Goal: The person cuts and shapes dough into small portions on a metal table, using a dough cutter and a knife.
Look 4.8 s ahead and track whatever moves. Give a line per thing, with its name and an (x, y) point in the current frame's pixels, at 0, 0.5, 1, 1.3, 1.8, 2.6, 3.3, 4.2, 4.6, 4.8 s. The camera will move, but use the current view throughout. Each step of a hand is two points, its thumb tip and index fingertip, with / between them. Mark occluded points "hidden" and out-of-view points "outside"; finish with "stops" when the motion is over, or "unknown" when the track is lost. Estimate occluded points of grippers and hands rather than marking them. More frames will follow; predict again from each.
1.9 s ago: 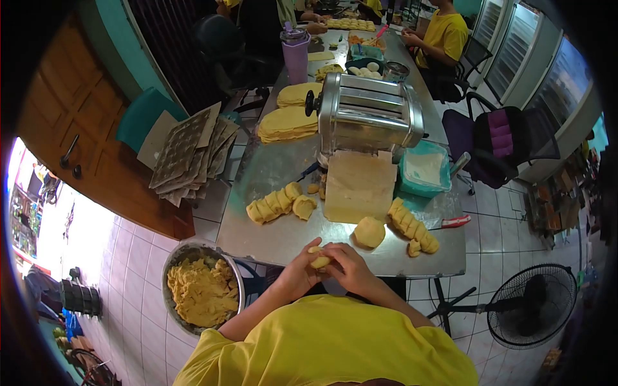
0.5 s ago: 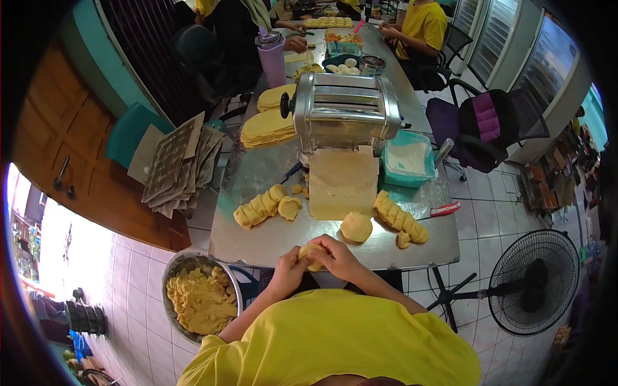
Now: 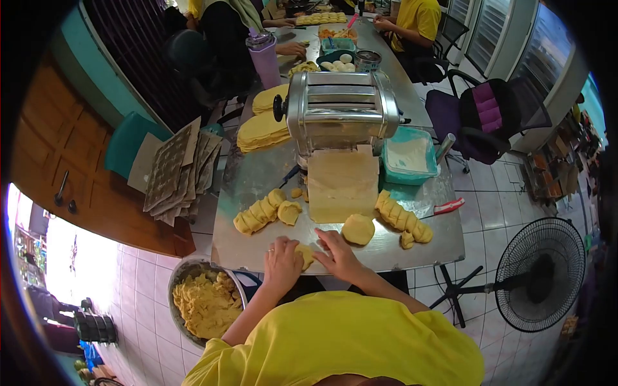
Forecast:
yellow dough piece: (303, 256) (307, 256) (311, 256) (313, 257) (318, 259) (331, 264) (354, 233) stops
yellow dough piece: (289, 212) (289, 212) (289, 212) (289, 212) (289, 212) (289, 212) (294, 213) (321, 265) (311, 264) (314, 260)
left hand: (298, 257)/(295, 243) (338, 241)/(335, 212) (336, 235)/(330, 206) (312, 253)/(309, 239) (312, 257)/(310, 260) (332, 271)/(325, 268) (296, 224)/(295, 209) (315, 266)/(314, 245) (306, 267)/(307, 251) (306, 267)/(309, 249)
right hand: (315, 255)/(317, 231) (330, 250)/(337, 229) (330, 252)/(335, 233) (325, 255)/(328, 238) (324, 254)/(323, 254) (330, 261)/(331, 258) (359, 239)/(364, 224) (326, 264)/(318, 252) (315, 274)/(311, 256) (314, 263)/(315, 250)

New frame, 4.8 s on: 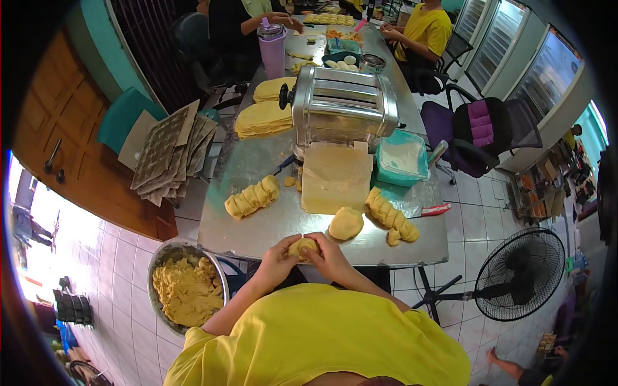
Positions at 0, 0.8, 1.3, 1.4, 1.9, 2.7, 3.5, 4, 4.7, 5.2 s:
yellow dough piece: (303, 248) (298, 245) (300, 256) (297, 256) (298, 253) (294, 258) (286, 263) (287, 265) (286, 246) (285, 235)
left hand: (295, 254)/(299, 237) (294, 248)/(296, 237) (300, 248)/(298, 242) (302, 255)/(303, 248) (296, 248)/(304, 242) (300, 249)/(306, 250) (293, 253)/(298, 254) (292, 257)/(295, 256) (285, 245)/(289, 227) (288, 243)/(285, 232)
right hand: (304, 250)/(305, 238) (297, 254)/(300, 231) (302, 259)/(295, 244) (300, 265)/(294, 244) (303, 258)/(299, 244) (303, 260)/(301, 248) (298, 259)/(293, 251) (299, 257)/(298, 253) (296, 259)/(291, 238) (288, 240)/(291, 238)

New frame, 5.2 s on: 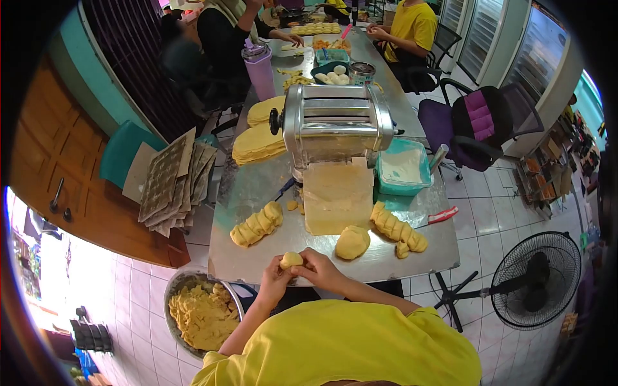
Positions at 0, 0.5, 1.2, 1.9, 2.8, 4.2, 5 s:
yellow dough piece: (292, 261) (291, 261) (293, 263) hidden hidden (278, 280) (299, 280)
left hand: (295, 267)/(292, 257) (293, 263)/(293, 256) (292, 261)/(291, 254) (360, 244)/(361, 229) (330, 257)/(337, 230) (274, 273)/(276, 269) (294, 265)/(305, 268)
right hand: (295, 265)/(298, 263) (296, 263)/(298, 260) (298, 266)/(302, 259) (380, 264)/(384, 260) (373, 265)/(377, 258) (280, 266)/(280, 252) (306, 287)/(304, 266)

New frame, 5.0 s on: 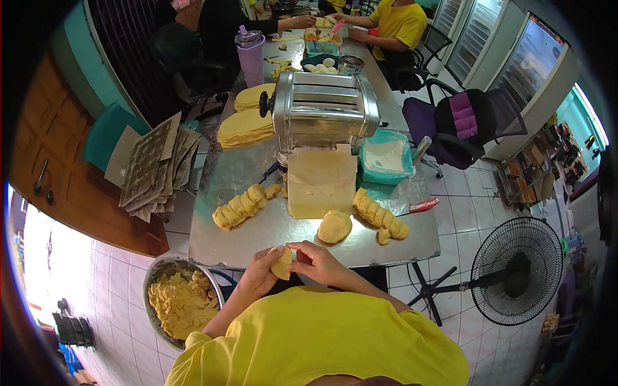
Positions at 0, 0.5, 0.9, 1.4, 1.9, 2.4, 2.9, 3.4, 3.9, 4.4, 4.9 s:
yellow dough piece: (282, 262) (283, 263) (290, 261) (296, 261) (331, 225) stops
yellow dough piece: (222, 218) (222, 218) (222, 218) (222, 218) (222, 218) (224, 220) (271, 243) (268, 246) (270, 249) (272, 258) (277, 265)
left hand: (277, 246)/(288, 250) (282, 248)/(295, 252) (290, 246)/(299, 248) (296, 251)/(298, 251) (291, 238)/(278, 218) (236, 226)/(220, 206) (272, 245)/(272, 241) (269, 247)/(267, 239) (275, 250)/(272, 235) (264, 244)/(267, 243) (274, 250)/(284, 252)
right hand: (290, 269)/(287, 248) (289, 270)/(284, 247) (293, 264)/(291, 245) (302, 256)/(303, 250) (336, 226)/(342, 211) (291, 255)/(292, 239) (277, 248)/(273, 231) (276, 253)/(272, 234) (277, 249)/(273, 238) (277, 252)/(274, 242) (282, 261)/(279, 247)

